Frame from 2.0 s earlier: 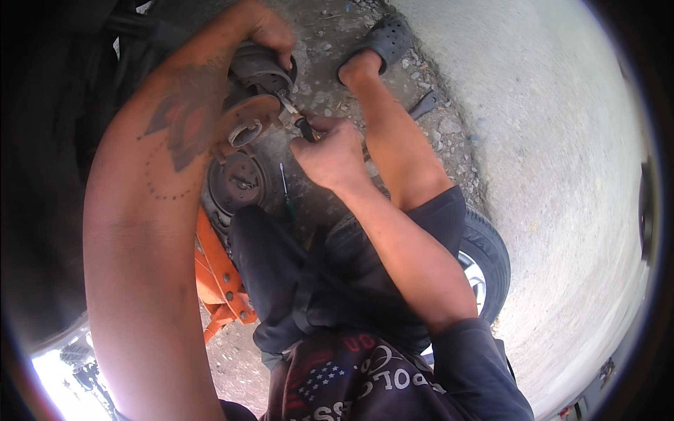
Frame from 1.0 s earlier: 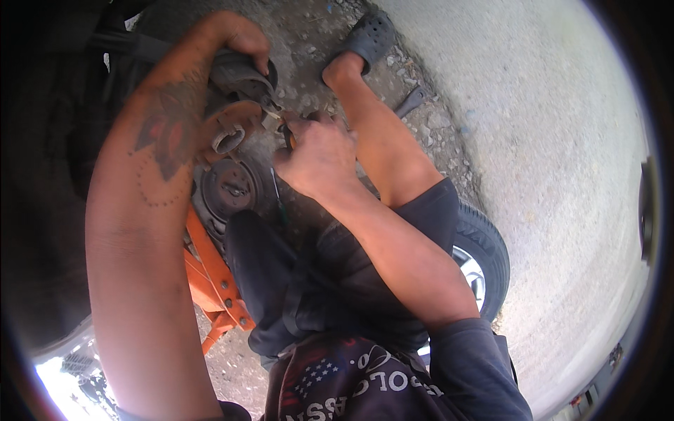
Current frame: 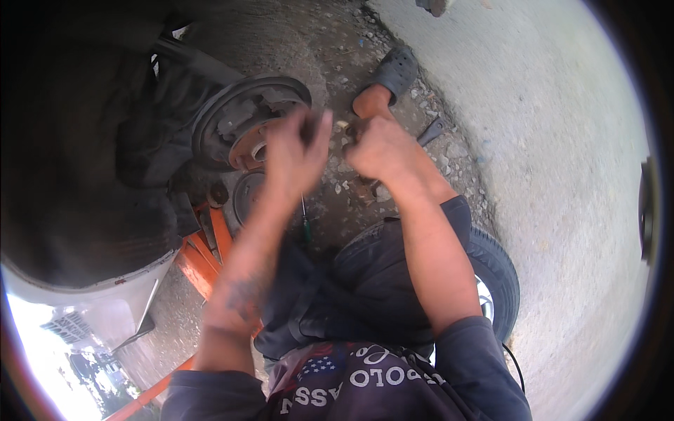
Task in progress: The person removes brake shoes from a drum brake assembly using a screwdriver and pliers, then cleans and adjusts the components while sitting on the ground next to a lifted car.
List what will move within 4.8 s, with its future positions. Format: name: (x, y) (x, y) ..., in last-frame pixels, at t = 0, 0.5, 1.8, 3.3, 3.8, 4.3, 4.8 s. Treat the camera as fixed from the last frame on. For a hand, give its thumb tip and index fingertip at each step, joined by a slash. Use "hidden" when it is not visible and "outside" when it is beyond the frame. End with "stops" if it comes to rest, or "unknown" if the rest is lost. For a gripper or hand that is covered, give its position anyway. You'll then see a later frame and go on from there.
orange and black needle-nose pliers: (347, 129) (357, 110) (331, 205) (352, 216) stops
curved metal brake shoe: hidden (281, 100) (281, 100) (294, 112) (296, 110) (297, 111) (300, 113)
left hand: (328, 119)/(318, 123) (312, 115)/(311, 119) (280, 207)/(284, 203) (274, 216)/(281, 210) (282, 213)/(286, 212) (292, 151)/(290, 145) (287, 152)/(287, 148)
right hand: (356, 151)/(361, 136) (351, 123)/(362, 111) (342, 209)/(345, 203) (306, 116)/(309, 101) (300, 109)/(307, 99) stops

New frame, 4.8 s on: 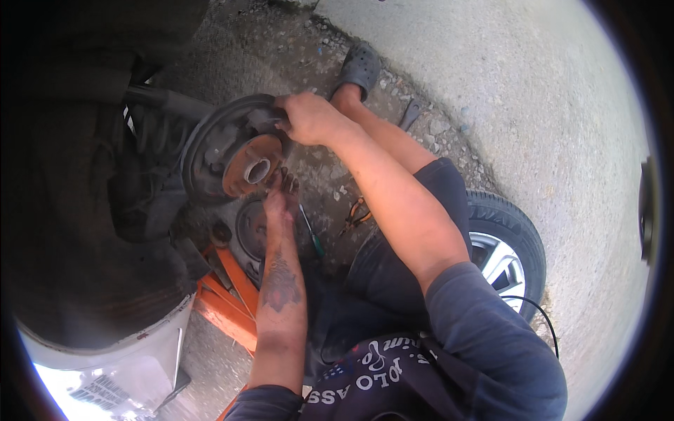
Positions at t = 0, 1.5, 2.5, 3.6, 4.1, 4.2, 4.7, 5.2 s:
curved metal brake shoe: (281, 126) (344, 215) (340, 227) (345, 217) (341, 223) (340, 223) (336, 207) (335, 223)
left hand: (277, 172)/(276, 169) (318, 243)/(318, 242) (322, 242)/(327, 237) (317, 223)/(324, 227) (284, 238)/(286, 234) (283, 236)/(286, 231) (318, 196)/(313, 184) (345, 223)/(332, 210)
right hand: (281, 127)/(281, 113) (345, 195)/(345, 176) (337, 211)/(338, 188) (344, 200)/(342, 172) (348, 200)/(347, 177) (348, 200)/(348, 178) (348, 211)/(349, 186) (341, 209)/(352, 198)

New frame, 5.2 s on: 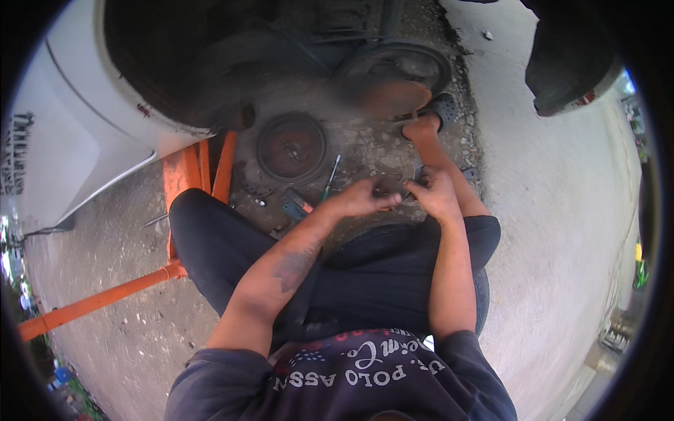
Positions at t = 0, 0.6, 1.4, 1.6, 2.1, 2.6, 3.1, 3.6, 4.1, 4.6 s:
curved metal brake shoe: (397, 191) (254, 200) (259, 186) (259, 186) (259, 186) (259, 186) (259, 186) (259, 186) (259, 186) hidden
left hand: (394, 197)/(383, 181) (279, 186)/(273, 197) (322, 140)/(312, 132) (355, 154)/(347, 149) (314, 86)/(304, 85) (358, 20)/(353, 31) (416, 56)/(399, 12) (349, 65)/(346, 42) (253, 173)/(244, 171) (246, 166)/(247, 148)
right hand: (405, 186)/(414, 186) (378, 188)/(387, 166) (370, 201)/(376, 178) (373, 201)/(377, 179) (361, 236)/(358, 207) (388, 224)/(388, 192) (384, 225)/(382, 199) (383, 221)/(382, 199) (501, 175)/(510, 163) (453, 257)/(468, 242)

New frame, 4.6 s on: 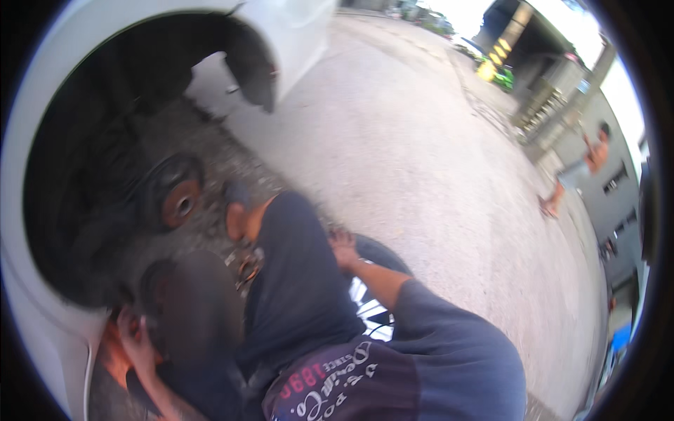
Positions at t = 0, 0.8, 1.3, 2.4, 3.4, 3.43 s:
green-handled screwdriver: (206, 296) (202, 301) (208, 300) (168, 237) (202, 193) (199, 193)
left hand: (142, 317)/(135, 306) (208, 315)/(204, 316) (218, 310)/(211, 310) (167, 258)/(150, 252) (164, 241)/(139, 230) (165, 240)/(139, 230)
right hand: (328, 250)/(327, 232) (326, 244)/(324, 236) (323, 244)/(325, 239) (181, 245)/(176, 238) (200, 191)/(197, 179) (199, 192)/(196, 180)

